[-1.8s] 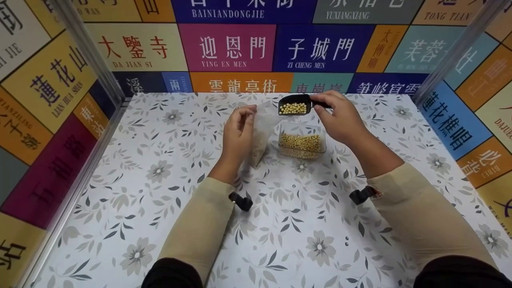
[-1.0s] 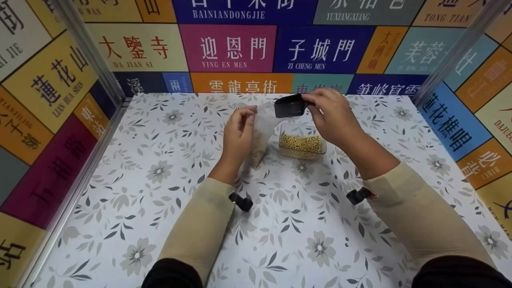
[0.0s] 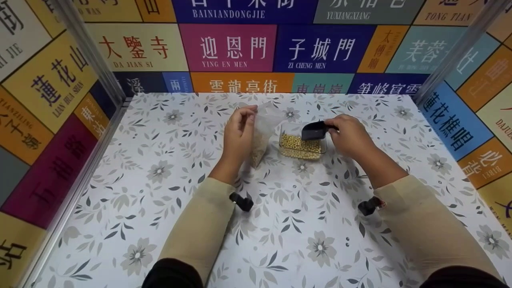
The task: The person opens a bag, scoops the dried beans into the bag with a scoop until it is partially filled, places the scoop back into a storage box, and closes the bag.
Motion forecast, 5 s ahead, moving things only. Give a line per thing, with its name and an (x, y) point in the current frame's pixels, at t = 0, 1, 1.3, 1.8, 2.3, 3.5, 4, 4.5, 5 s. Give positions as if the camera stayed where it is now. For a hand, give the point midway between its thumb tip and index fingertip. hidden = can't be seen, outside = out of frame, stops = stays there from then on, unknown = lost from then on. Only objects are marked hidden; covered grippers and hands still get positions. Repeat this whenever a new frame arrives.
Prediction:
black plastic scoop: (315, 130) (315, 134) (313, 135) (304, 135) (299, 135) (302, 131) (310, 123) (303, 109) (293, 106)
right hand: (332, 123) (330, 125) (328, 126) (319, 126) (313, 128) (319, 127) (327, 119) (323, 104) (312, 99)

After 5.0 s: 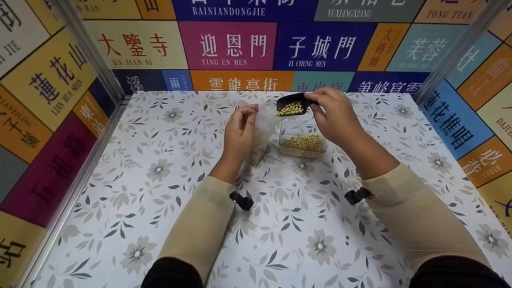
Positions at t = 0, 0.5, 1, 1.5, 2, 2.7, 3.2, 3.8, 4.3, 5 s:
black plastic scoop: (294, 104) (294, 102) (315, 117) (317, 139) (315, 141) (304, 141) (299, 140) (298, 140) (300, 137) (309, 116)
right hand: (312, 97) (313, 95) (333, 111) (332, 130) (328, 132) (317, 133) (313, 133) (314, 134) (318, 132) (329, 112)

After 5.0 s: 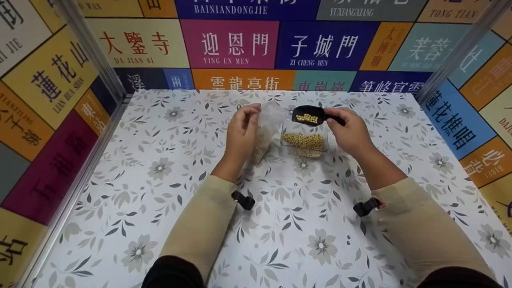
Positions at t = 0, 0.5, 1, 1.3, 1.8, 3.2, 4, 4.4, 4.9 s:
black plastic scoop: (311, 115) (300, 104) (294, 103) (298, 101) (315, 111) (315, 132) (302, 133) stops
right hand: (331, 111) (321, 98) (313, 96) (317, 95) (333, 105) (329, 123) (317, 126) stops

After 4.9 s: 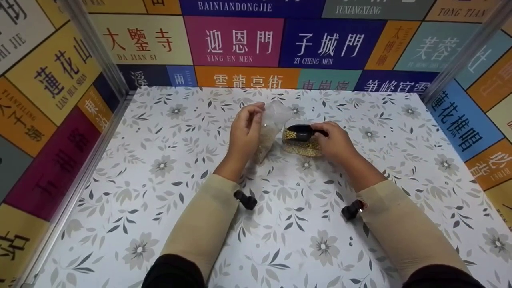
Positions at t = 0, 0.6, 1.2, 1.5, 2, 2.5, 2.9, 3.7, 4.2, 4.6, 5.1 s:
black plastic scoop: (302, 133) (301, 139) (312, 131) (316, 115) (303, 102) (302, 101) (320, 112) (318, 139) (318, 141) (312, 141) (302, 140)
right hand: (318, 126) (318, 131) (330, 126) (335, 110) (322, 95) (322, 93) (339, 106) (333, 128) (331, 131) (326, 132) (316, 133)

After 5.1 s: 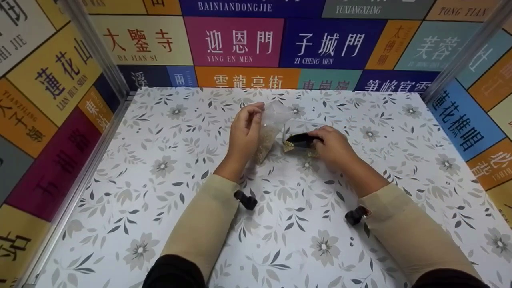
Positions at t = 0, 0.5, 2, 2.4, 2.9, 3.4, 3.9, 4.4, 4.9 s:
black plastic scoop: (302, 140) (301, 139) (312, 105) (303, 104) (304, 104) (316, 118) (303, 141) (301, 141) (324, 143)
right hand: (316, 133) (318, 132) (333, 100) (322, 96) (324, 96) (334, 112) (320, 133) (316, 134) (300, 117)

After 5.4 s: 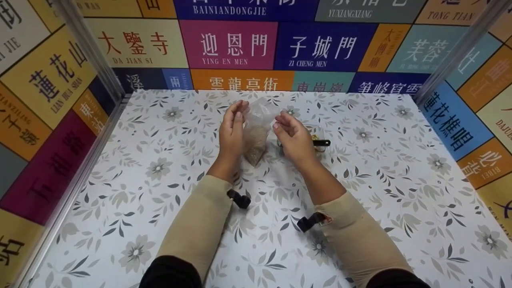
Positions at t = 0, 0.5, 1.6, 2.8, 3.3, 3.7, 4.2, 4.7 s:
clear plastic zip bag: (258, 134) (259, 134) (259, 138) (254, 147) (255, 149) stops
left hand: (247, 104) (258, 110) (261, 108) (237, 123) (245, 124) (245, 126) (244, 126) (249, 125)
right hand: (283, 115) (280, 120) (272, 127) (282, 121) (279, 123) stops

